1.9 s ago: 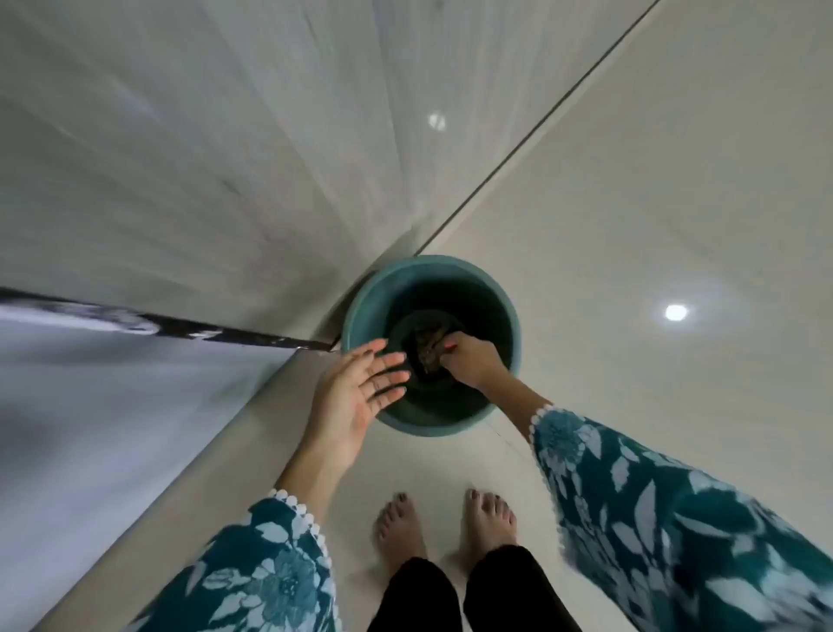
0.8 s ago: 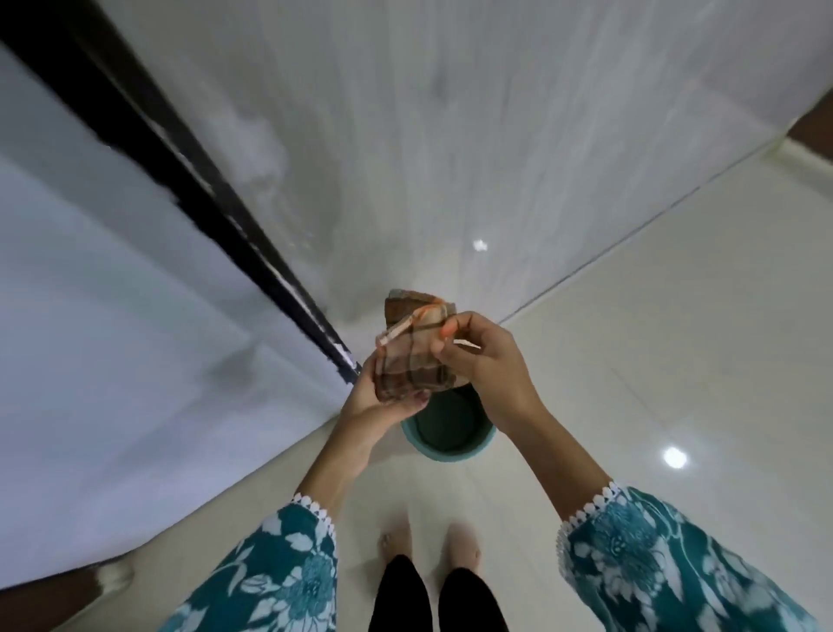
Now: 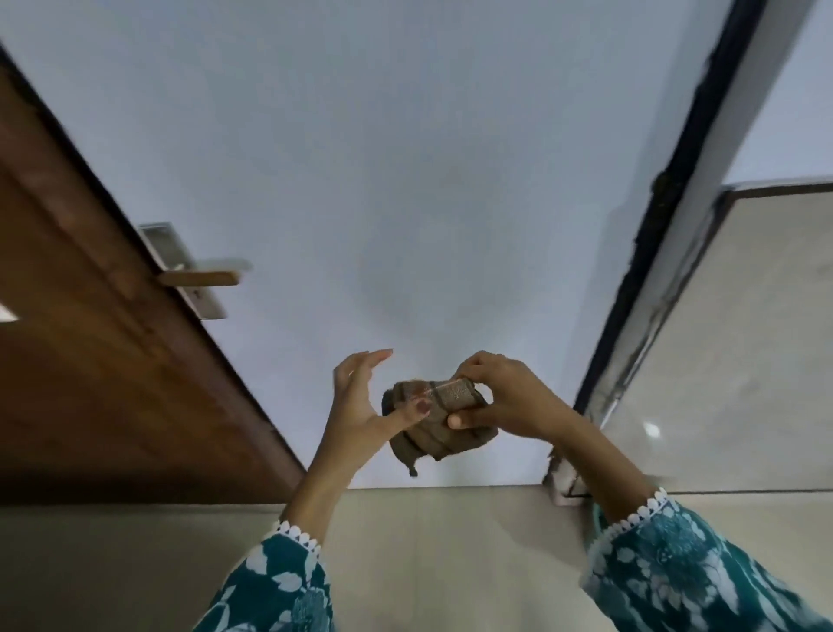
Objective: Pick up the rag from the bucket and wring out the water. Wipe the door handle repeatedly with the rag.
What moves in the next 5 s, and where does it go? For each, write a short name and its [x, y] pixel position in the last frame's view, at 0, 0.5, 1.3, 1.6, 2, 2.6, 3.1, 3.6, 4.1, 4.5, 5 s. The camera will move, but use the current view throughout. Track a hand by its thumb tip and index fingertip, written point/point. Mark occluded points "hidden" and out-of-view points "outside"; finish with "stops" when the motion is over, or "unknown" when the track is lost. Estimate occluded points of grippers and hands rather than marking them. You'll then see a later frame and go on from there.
brown plaid rag: [436, 420] [281, 356] [220, 308] [175, 254] [171, 270] [203, 273] [197, 275] [217, 273] [237, 275] [239, 271] [250, 307]
left hand: [436, 398]/[400, 351] [298, 392]/[310, 369] [161, 322]/[180, 304] [37, 220]/outside [73, 208]/[22, 171] [77, 219]/[24, 182] stops
right hand: [444, 419]/[445, 388] [266, 365]/[285, 327] [199, 296]/[205, 269] [170, 261]/[163, 233] [181, 277]/[166, 265] [160, 268]/[154, 268] [146, 273]/[147, 279] [170, 259]/[168, 260] [196, 261]/[190, 256] [255, 284]/[232, 275] [257, 293]/[241, 274]

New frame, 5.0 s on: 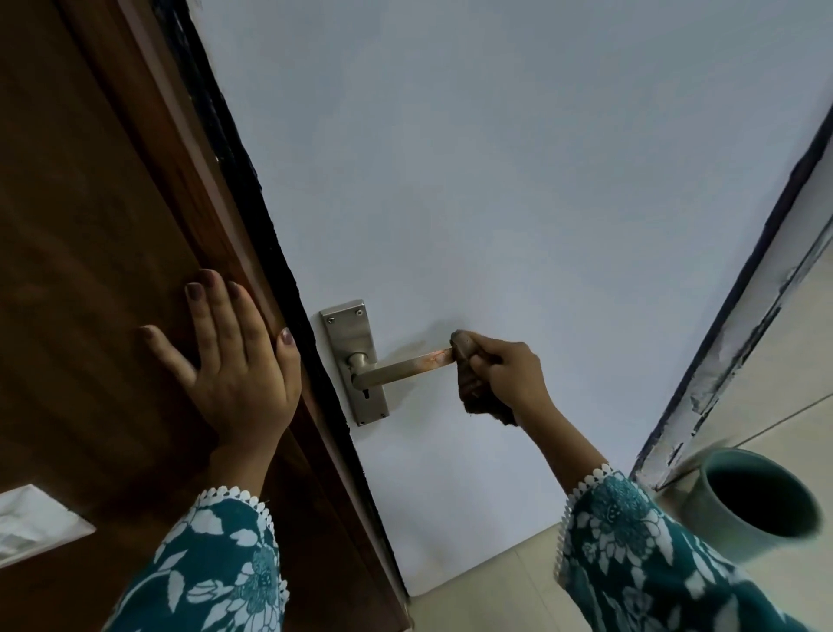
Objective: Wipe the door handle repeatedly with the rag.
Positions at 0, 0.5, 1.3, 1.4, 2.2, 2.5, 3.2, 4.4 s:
brown plaid rag: [476, 384] [443, 419] [418, 422] [438, 412] [359, 442] [374, 436] [340, 421] [353, 376]
right hand: [482, 363]/[455, 346] [449, 396]/[430, 375] [422, 405]/[414, 372] [440, 396]/[429, 369] [359, 422]/[346, 394] [373, 415]/[361, 386] [342, 404]/[327, 397] [367, 365]/[347, 353]

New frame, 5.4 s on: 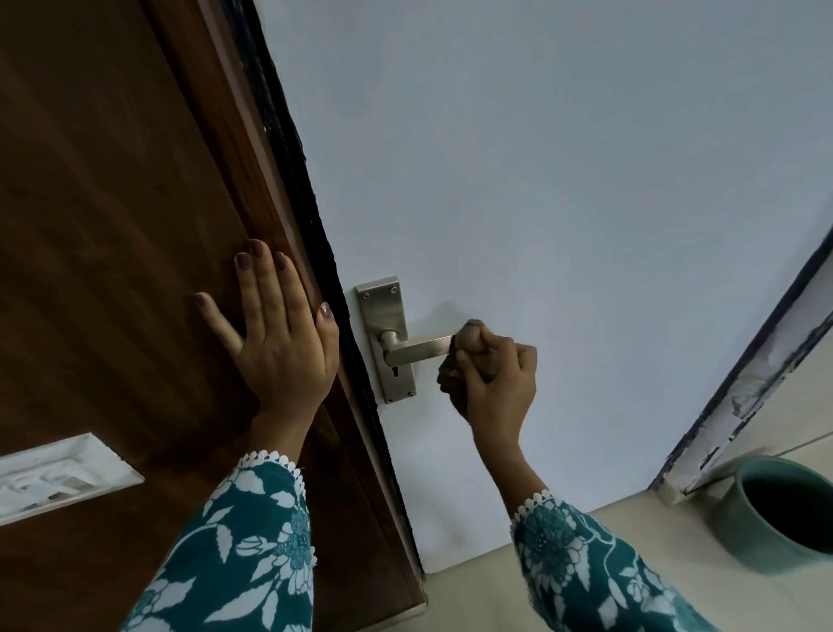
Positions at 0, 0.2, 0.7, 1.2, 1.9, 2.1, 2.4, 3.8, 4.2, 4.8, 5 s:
brown plaid rag: [465, 361] [399, 377] [396, 381] [453, 368] [412, 399] [444, 383] [411, 404] [463, 383] [489, 348] [491, 351] [525, 359]
right hand: [466, 356]/[479, 339] [397, 372]/[407, 349] [400, 374]/[413, 351] [449, 358]/[466, 346] [429, 366]/[444, 367] [460, 351]/[474, 352] [425, 371]/[443, 371] [384, 361]/[380, 358] [493, 334]/[476, 340] [495, 337]/[479, 341] [529, 334]/[511, 331]

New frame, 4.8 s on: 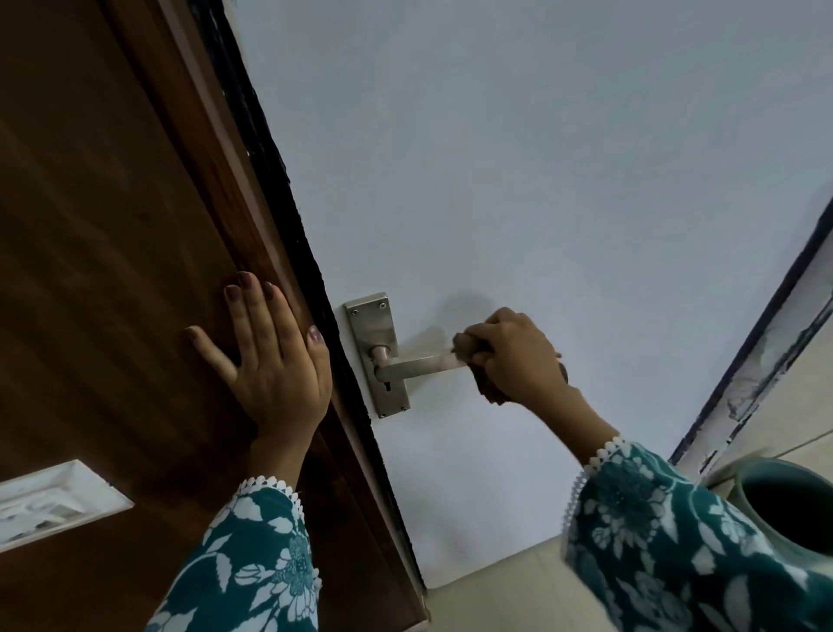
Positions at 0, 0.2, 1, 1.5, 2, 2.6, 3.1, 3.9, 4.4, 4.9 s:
brown plaid rag: [480, 364] [515, 371] [396, 365] [389, 365] [431, 355] [493, 395] [385, 381] [380, 383] [464, 364] [398, 353]
right hand: [484, 350]/[468, 354] [518, 346]/[501, 343] [407, 378]/[405, 341] [402, 382]/[400, 349] [441, 374]/[440, 341] [506, 358]/[490, 368] [412, 364]/[397, 355] [393, 376]/[389, 362] [467, 353]/[471, 339] [356, 380]/[346, 376]

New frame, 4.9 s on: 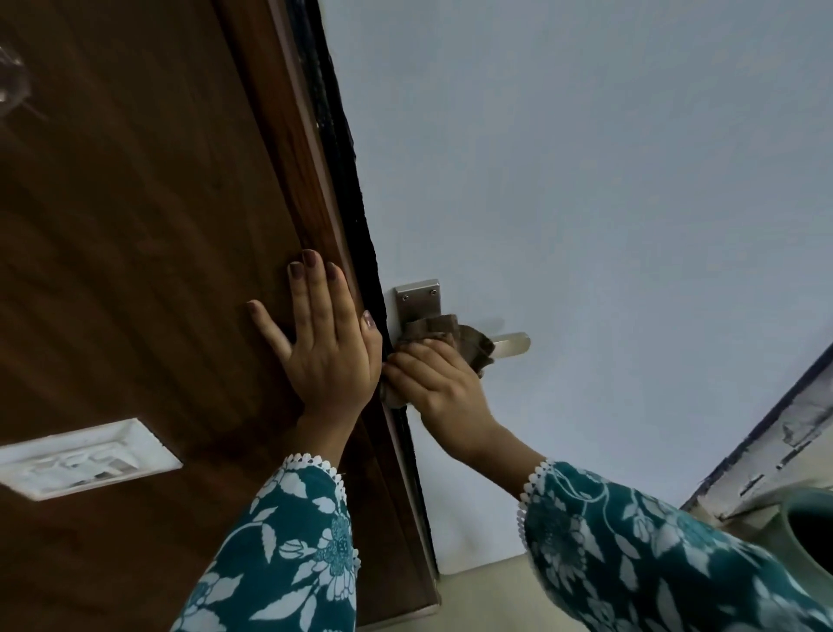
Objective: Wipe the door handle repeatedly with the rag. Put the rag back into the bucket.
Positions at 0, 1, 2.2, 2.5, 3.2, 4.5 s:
brown plaid rag: [445, 343] [526, 359] [567, 413] [740, 401] outside outside
left hand: [359, 308]/[326, 266] [357, 305]/[324, 263] [524, 383]/[516, 340] [750, 379]/[744, 374] outside outside
right hand: [401, 367]/[391, 361] [522, 357]/[517, 329] [580, 392]/[560, 382] [758, 394]/[714, 362] outside outside

